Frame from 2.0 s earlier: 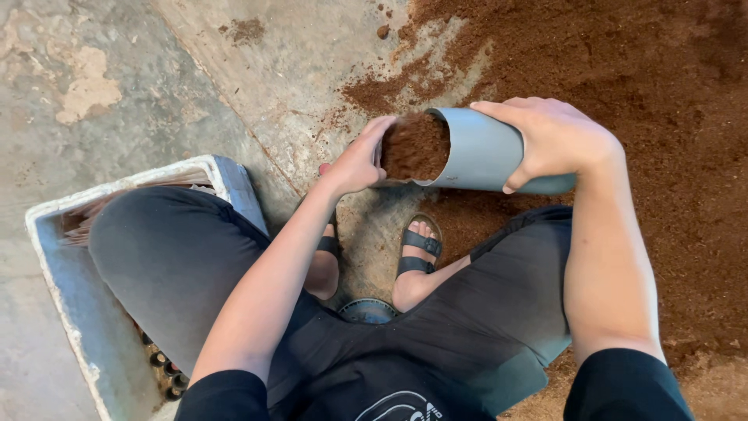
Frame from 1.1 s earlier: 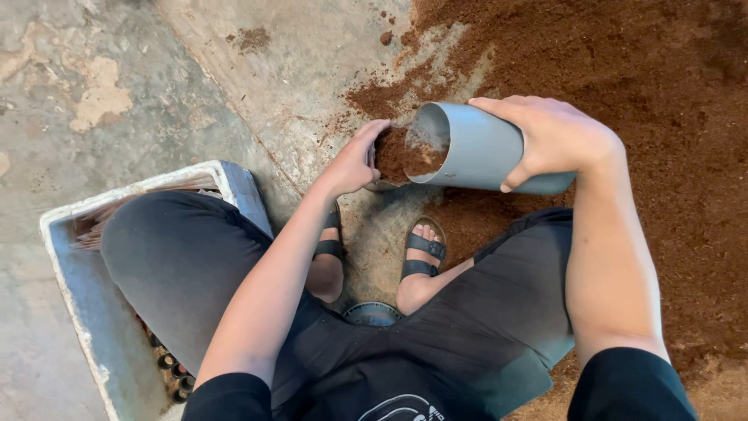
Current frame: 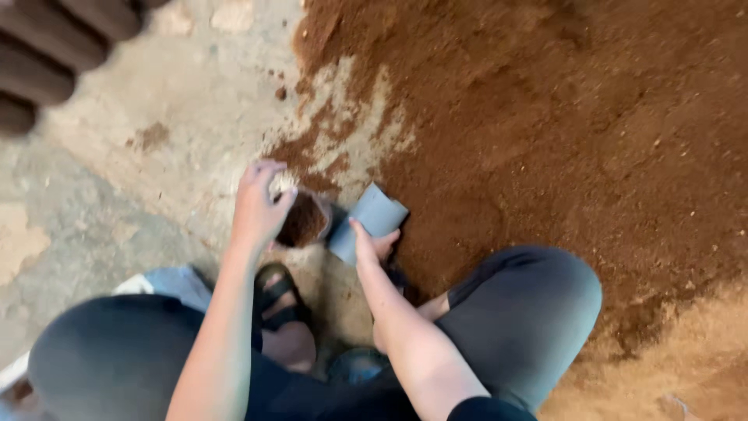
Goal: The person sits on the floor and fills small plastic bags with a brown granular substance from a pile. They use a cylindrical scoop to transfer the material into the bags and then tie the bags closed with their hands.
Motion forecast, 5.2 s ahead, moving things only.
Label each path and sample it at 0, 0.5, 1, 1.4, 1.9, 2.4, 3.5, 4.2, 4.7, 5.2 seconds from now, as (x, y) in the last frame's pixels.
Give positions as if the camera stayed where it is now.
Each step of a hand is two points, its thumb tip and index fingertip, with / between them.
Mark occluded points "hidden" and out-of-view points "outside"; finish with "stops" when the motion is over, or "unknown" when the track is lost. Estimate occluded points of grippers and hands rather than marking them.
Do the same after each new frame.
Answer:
gray cylindrical scoop: (368, 225) (410, 185) (402, 182) (388, 182) (354, 219) (363, 215) (417, 188) (409, 193) stops
clear plastic bag of brown granules: (303, 220) (305, 219) (311, 222) (300, 225) (285, 226) (302, 218) (305, 216) (313, 213) stops
left hand: (293, 190)/(285, 168) (290, 192)/(282, 174) (300, 212)/(296, 206) (354, 276)/(340, 251) (298, 249)/(289, 243) (292, 240)/(287, 224) (290, 227)/(279, 237) (281, 223)/(283, 231) (280, 228)/(285, 235) (275, 224)/(274, 237)
right hand: (351, 220)/(397, 229) (396, 176)/(439, 198) (385, 194)/(433, 164) (402, 216)/(382, 129) (371, 257)/(320, 176) (382, 255)/(326, 175) (407, 206)/(429, 157) (345, 195)/(350, 206) (350, 200)/(356, 209) (350, 203)/(357, 213)

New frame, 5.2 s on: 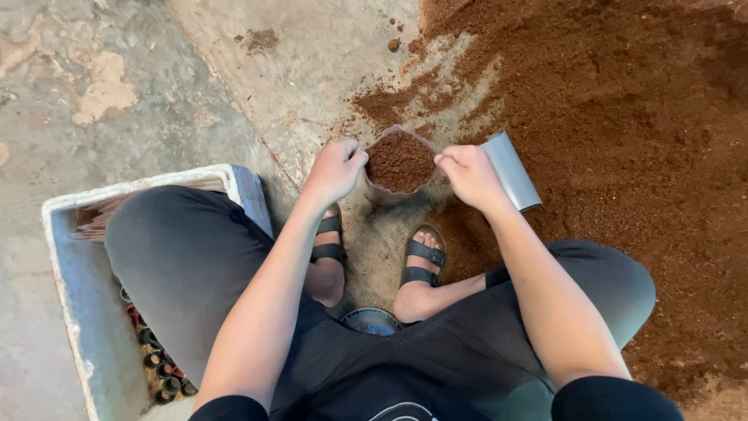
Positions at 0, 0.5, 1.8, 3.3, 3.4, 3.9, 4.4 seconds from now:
left hand: (364, 157)/(356, 169) (369, 175)/(367, 182) (372, 171)/(365, 183) (398, 147)/(396, 147) (400, 143)/(399, 144) (364, 186)/(400, 133) (402, 178)/(389, 178)
right hand: (441, 163)/(443, 176) (438, 176)/(439, 188) (446, 174)/(445, 187) (414, 146)/(409, 151) (416, 143)/(411, 148) (429, 221)/(434, 147) (388, 212)/(411, 132)

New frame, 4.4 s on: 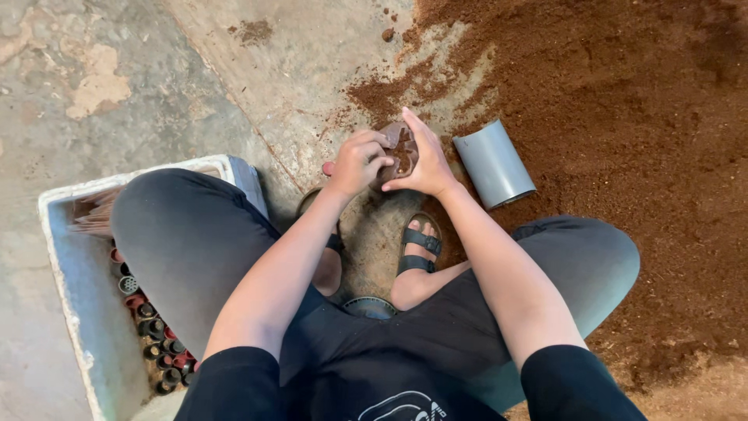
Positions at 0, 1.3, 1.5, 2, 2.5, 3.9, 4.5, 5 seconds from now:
clear plastic bag of brown granules: (397, 153) (398, 148) (400, 151) (394, 147) (404, 150) (401, 160) (388, 154) (385, 162)
left hand: (395, 161)/(383, 161) (381, 120)/(400, 118) (376, 115)/(392, 113) (395, 126)/(393, 128) (409, 140)/(406, 138) (384, 188)/(391, 162) (390, 157)/(378, 159) (399, 155)/(387, 155)
right hand: (382, 195)/(403, 114) (373, 176)/(398, 111) (437, 118)/(414, 110) (400, 128)/(399, 130) (418, 142)/(411, 140) (389, 208)/(409, 123) (384, 165)/(384, 125) (391, 154)/(381, 129)

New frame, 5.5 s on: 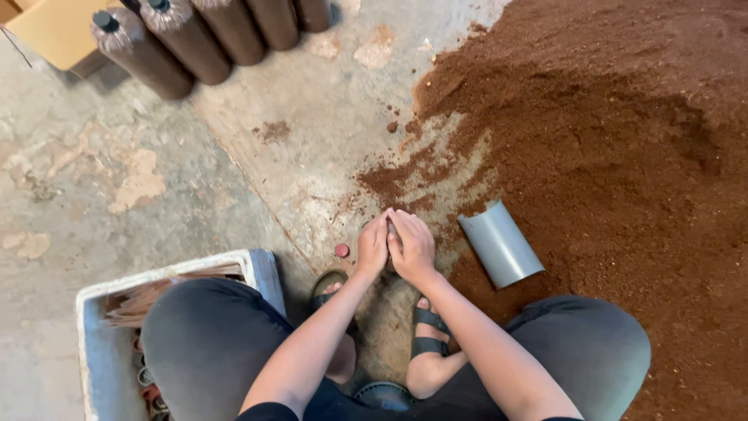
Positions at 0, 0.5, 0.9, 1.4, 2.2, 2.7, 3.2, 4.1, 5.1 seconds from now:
clear plastic bag of brown granules: (390, 243) (389, 246) (394, 252) (400, 250) (402, 239) (403, 245) (399, 247) (387, 251) (402, 254)
left hand: (381, 218)/(393, 210) (398, 212)/(412, 211) (402, 216)/(412, 221) (367, 211)/(384, 214) (397, 220)/(394, 224) (380, 211)/(387, 213) (398, 250)/(390, 249) (396, 238)/(388, 217) (411, 237)/(405, 222)
right hand: (389, 234)/(388, 215) (392, 234)/(389, 233) (395, 239)/(390, 234) (441, 223)/(429, 212) (415, 225)/(411, 230) (440, 207)/(426, 212) (386, 277)/(401, 218) (393, 245)/(385, 231) (389, 248)/(397, 247)

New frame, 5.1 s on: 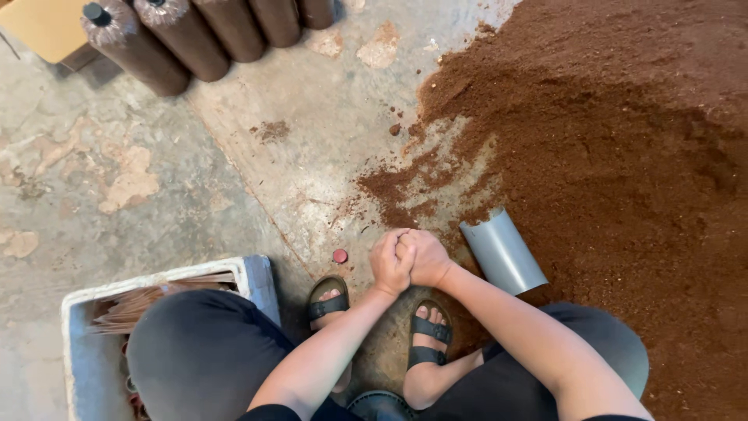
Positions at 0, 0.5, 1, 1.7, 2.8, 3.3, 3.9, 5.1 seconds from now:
clear plastic bag of brown granules: (403, 264) (404, 267) (407, 255) (402, 252) (404, 255) (404, 255) (403, 256) (401, 244)
left hand: (414, 248)/(408, 231) (408, 234)/(410, 223) (406, 264)/(400, 224) (409, 251)/(395, 221) (409, 232)/(397, 222) (407, 227)/(398, 219) (403, 224)/(398, 218) (412, 223)/(417, 233)
right hand: (390, 257)/(398, 256) (391, 249)/(395, 245) (411, 254)/(418, 220) (403, 248)/(408, 223) (407, 228)/(404, 228) (404, 227)/(408, 232) (402, 223)/(404, 229) (422, 232)/(423, 230)

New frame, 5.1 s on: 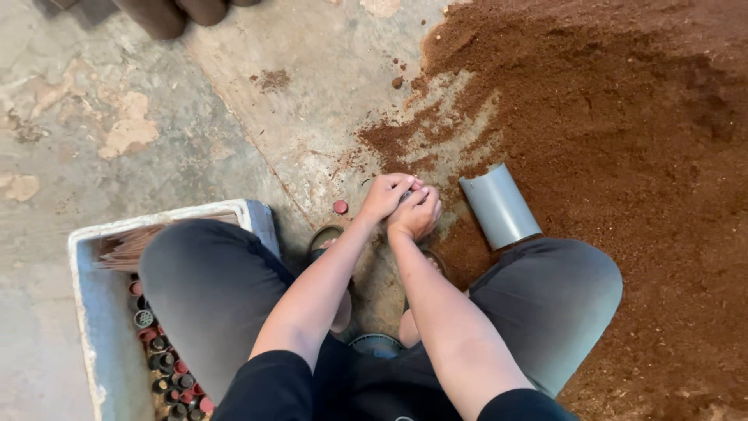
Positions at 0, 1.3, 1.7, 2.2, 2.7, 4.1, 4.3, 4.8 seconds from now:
clear plastic bag of brown granules: (403, 200) (408, 214) (404, 208) (399, 216) (392, 212) (402, 206) (404, 203) (403, 213)
left hand: (415, 178)/(420, 189) (390, 225)/(398, 209) (403, 205)/(392, 210) (402, 208)/(400, 206) (395, 227)/(393, 169) (420, 212)/(413, 167) (427, 214)/(421, 158) (415, 220)/(407, 169)
right hand: (425, 188)/(425, 187) (410, 257)/(423, 180) (389, 225)/(399, 176) (400, 209)/(389, 183) (392, 197)/(389, 188) (389, 189)/(399, 188) (392, 186)/(405, 184) (383, 197)/(393, 193)

